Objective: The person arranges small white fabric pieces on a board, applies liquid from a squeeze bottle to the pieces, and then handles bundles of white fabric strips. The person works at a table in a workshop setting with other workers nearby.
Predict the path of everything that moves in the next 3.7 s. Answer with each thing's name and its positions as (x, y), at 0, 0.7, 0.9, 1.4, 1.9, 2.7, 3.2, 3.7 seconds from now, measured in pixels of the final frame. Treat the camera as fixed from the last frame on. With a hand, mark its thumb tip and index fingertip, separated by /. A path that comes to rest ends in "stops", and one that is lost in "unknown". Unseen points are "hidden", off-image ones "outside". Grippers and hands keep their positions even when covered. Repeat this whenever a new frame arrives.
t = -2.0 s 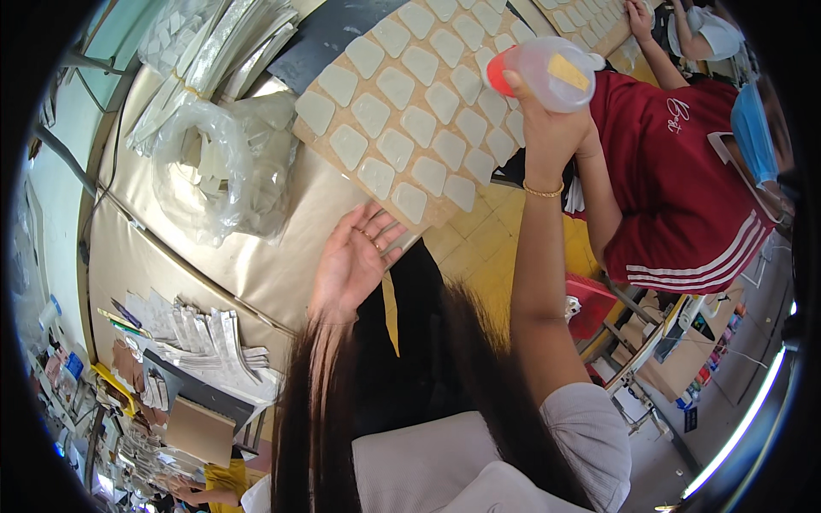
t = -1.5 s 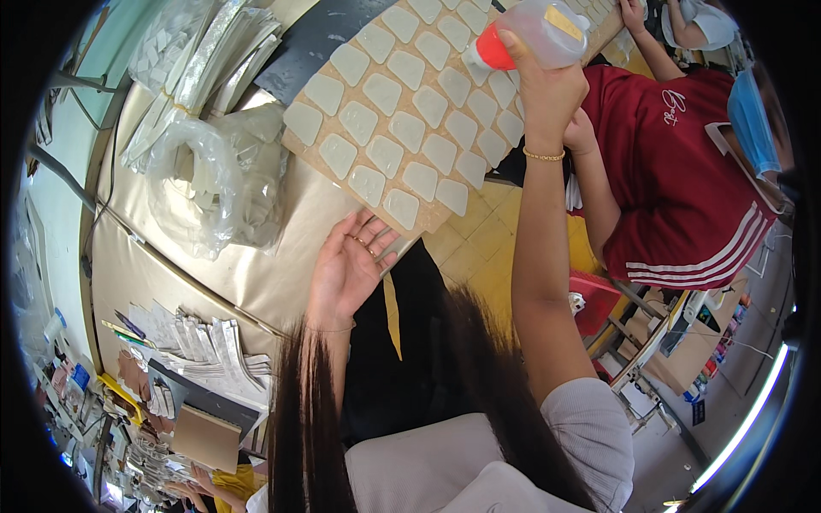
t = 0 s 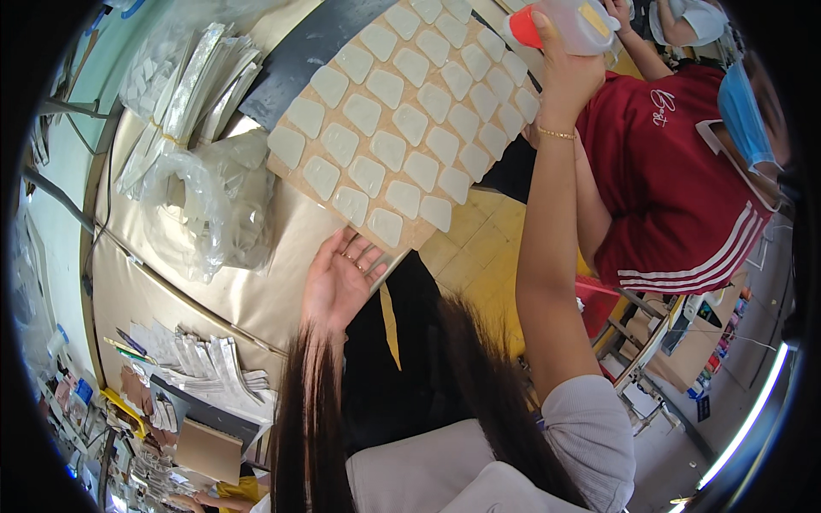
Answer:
translucent squeeze bottle with red cap: (562, 26) (552, 27) (580, 38) (569, 50) (576, 65) (569, 84) (547, 85) (530, 94)
right hand: (538, 15)/(563, 16) (527, 21)/(558, 28) (556, 26)/(589, 36) (546, 42)/(578, 54) (555, 55)/(575, 58) (536, 84)/(555, 77) (516, 87)/(547, 85) (499, 96)/(524, 88)

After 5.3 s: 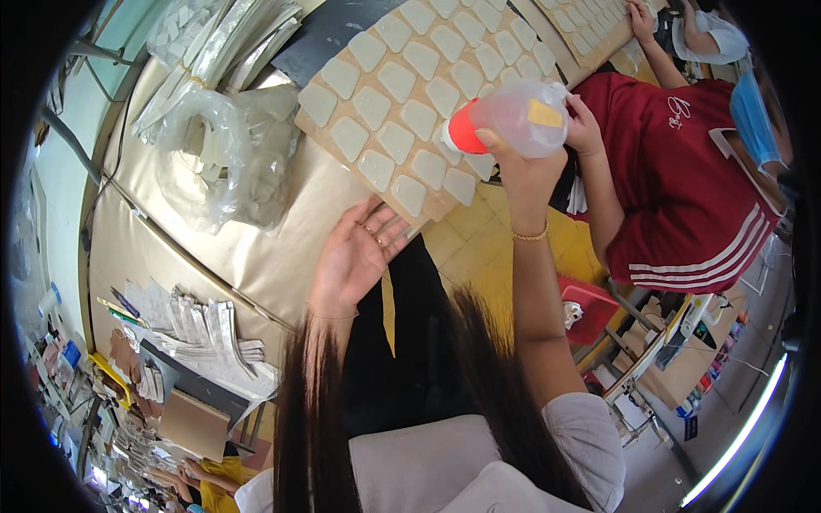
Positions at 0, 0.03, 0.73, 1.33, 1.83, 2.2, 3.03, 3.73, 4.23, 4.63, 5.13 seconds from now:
translucent squeeze bottle with red cap: (511, 119) (508, 118) (515, 135) (496, 151) (506, 169) (558, 185) (578, 162) (566, 129) (591, 110) (590, 121) (598, 91)
left hand: (359, 201)/(388, 194) (360, 200)/(390, 194) (362, 198)/(393, 189) (363, 197)/(394, 188) (385, 201)/(410, 199) (384, 200)/(402, 198) (387, 199)/(408, 195) (383, 197)/(407, 192) stops
right hand: (480, 128)/(514, 106) (470, 131)/(506, 108) (484, 145)/(533, 113) (463, 161)/(506, 130) (470, 184)/(511, 151) (519, 191)/(564, 162) (538, 161)/(581, 143) (527, 130)/(559, 117) (551, 105)/(579, 100) (554, 117)/(578, 107) (565, 84)/(592, 88)

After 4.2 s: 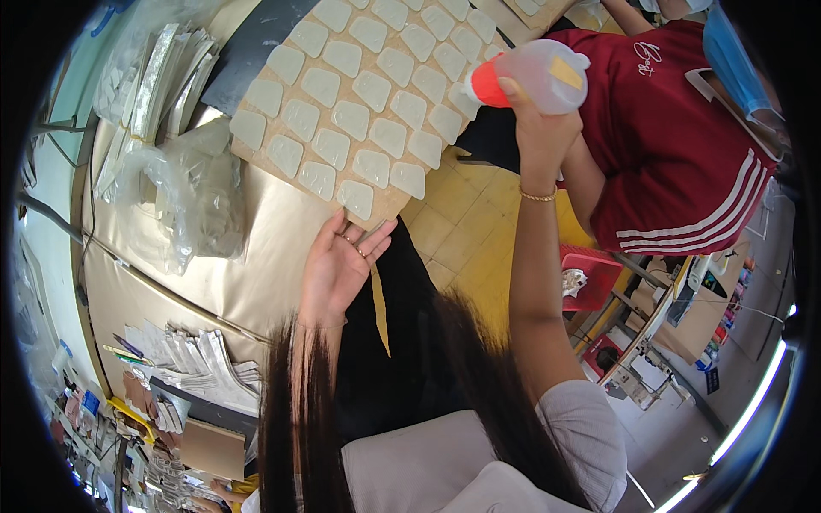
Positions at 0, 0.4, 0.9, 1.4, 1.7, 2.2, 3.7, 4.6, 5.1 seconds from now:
translucent squeeze bottle with red cap: (531, 77) (533, 89) (540, 53) (577, 60) (560, 32) (606, 32) hidden hidden hidden
clear plastic bag of beige pieces: (176, 199) (176, 199) (176, 199) (176, 199) (176, 199) (176, 199) (176, 199) (176, 199) (178, 220)
banded bundle of white fabric strips: (135, 127) (135, 127) (135, 127) (135, 127) (135, 127) (135, 127) (135, 127) (135, 127) (168, 121)
left hand: (338, 211)/(363, 201) (338, 212)/(361, 199) (336, 212)/(359, 198) (336, 212)/(358, 199) (337, 213)/(358, 199) (338, 214)/(359, 202) (276, 175)/(289, 155) (134, 197)/(109, 214) (197, 214)/(201, 201)
right hand: (494, 80)/(527, 68) (502, 93)/(528, 76) (508, 54)/(542, 52) (539, 54)/(570, 55) (522, 33)/(553, 44) (556, 30)/(589, 37) (608, 7)/(581, 4) (171, 89)/(129, 90) (212, 115)/(142, 115)

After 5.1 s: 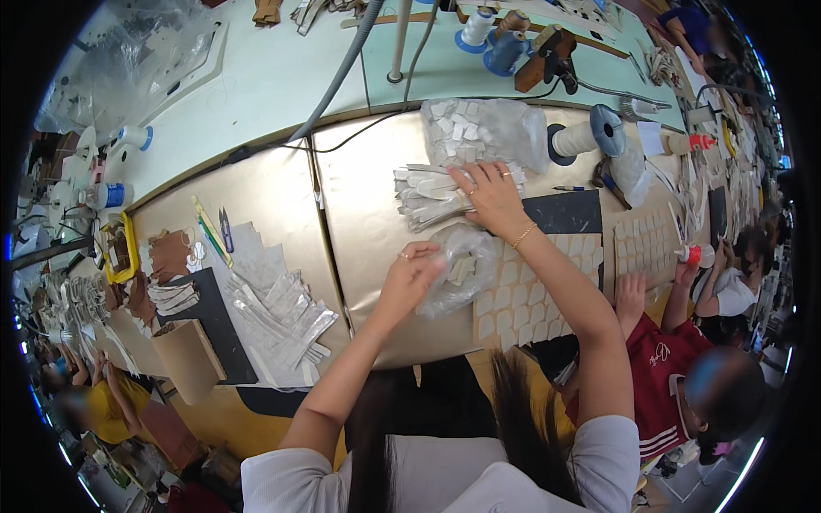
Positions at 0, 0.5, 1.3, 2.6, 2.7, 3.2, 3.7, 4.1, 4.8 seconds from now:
clear plastic bag of beige pieces: (455, 269) (442, 253) (457, 253) (457, 253) (458, 256) (479, 207) (476, 86) (459, 75) (453, 75)
banded bundle of white fabric strips: (457, 190) (431, 155) (537, 160) (439, 179) stops
banded bundle of white fabric strips: (436, 212) (436, 212) (449, 177) (355, 165) stops
left hand: (441, 265)/(438, 255) (432, 207)/(433, 203) (456, 172)/(449, 172) (421, 252)/(391, 226) (414, 250)/(394, 246) (433, 158)/(410, 169) (455, 57)/(446, 47) (440, 190)/(435, 186) (458, 42)/(434, 30)
right hand: (470, 213)/(452, 167) (451, 185)/(449, 132) (535, 191)/(540, 147) (496, 330)/(493, 323) (485, 286)/(487, 279) (512, 202)/(512, 182) (480, 140)/(496, 126) (555, 322)/(554, 318) (558, 351)/(555, 346)

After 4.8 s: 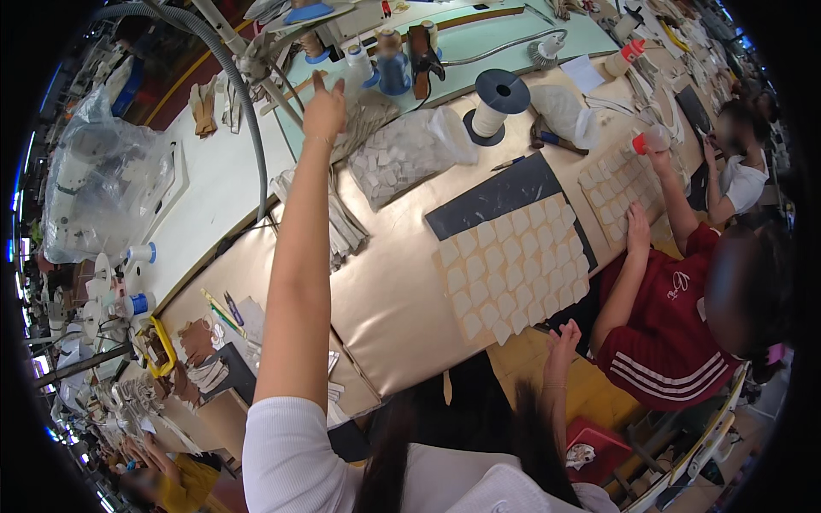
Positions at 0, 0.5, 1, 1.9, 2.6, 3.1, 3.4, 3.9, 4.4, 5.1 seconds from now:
clear plastic bag of beige pieces: (355, 115) (359, 110) (358, 103) (355, 152) (351, 194) (377, 317) (372, 315) (380, 315) (375, 322) (389, 312)
left hand: (341, 88)/(322, 86) (363, 152)/(352, 148) (373, 178)/(369, 188) (316, 174)/(307, 142) (292, 197)/(292, 188) (311, 298)/(322, 290) (341, 319)/(325, 309) (338, 324)/(339, 316) (312, 307)/(318, 306) (345, 271)/(327, 247)
right hand: (569, 324)/(568, 320) (534, 291)/(530, 286) (393, 134)/(424, 113) (385, 161)/(414, 144) (401, 203)/(402, 191) (428, 288)/(418, 300) (395, 310)/(416, 295) (424, 309)/(425, 300) (418, 306)/(420, 321) (471, 158)/(477, 155)

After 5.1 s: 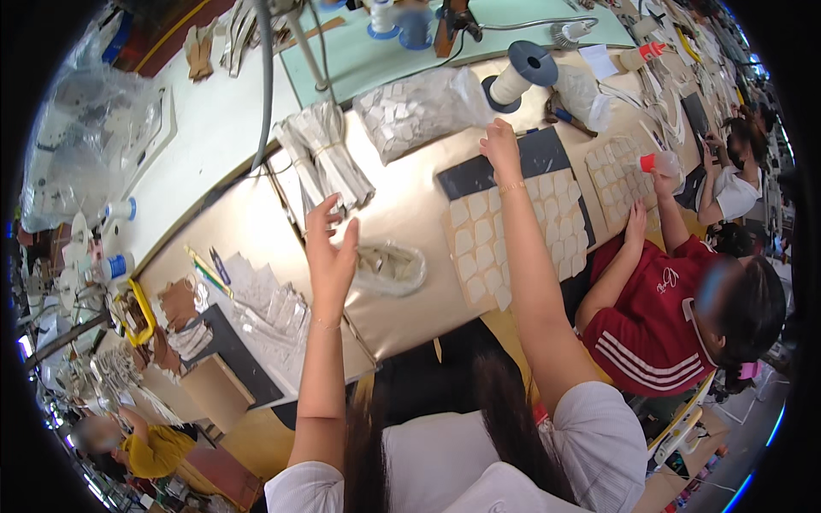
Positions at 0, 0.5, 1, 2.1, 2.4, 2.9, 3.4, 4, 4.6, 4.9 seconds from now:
plastic bag of small white squares: (421, 110) (402, 122) (436, 134) (439, 136) (437, 127) (363, 111) (355, 119) (350, 114) (366, 117) (359, 120)
left hand: (355, 225)/(337, 198) (435, 92)/(421, 101) (421, 134)/(416, 140) (415, 112)/(408, 115) (399, 102)/(409, 107) (318, 74)/(333, 76) (307, 95)/(317, 100) (319, 100)/(331, 110) (350, 114)/(334, 116) (337, 123)/(319, 129)
right hand: (486, 123)/(491, 121) (457, 107)/(456, 116) (462, 131)/(478, 131) (473, 111)/(479, 119) (466, 106)/(470, 121) (391, 62)/(384, 78) (390, 77)/(387, 81) (359, 149)/(369, 104) (369, 167)/(380, 126) (365, 170)/(391, 116)

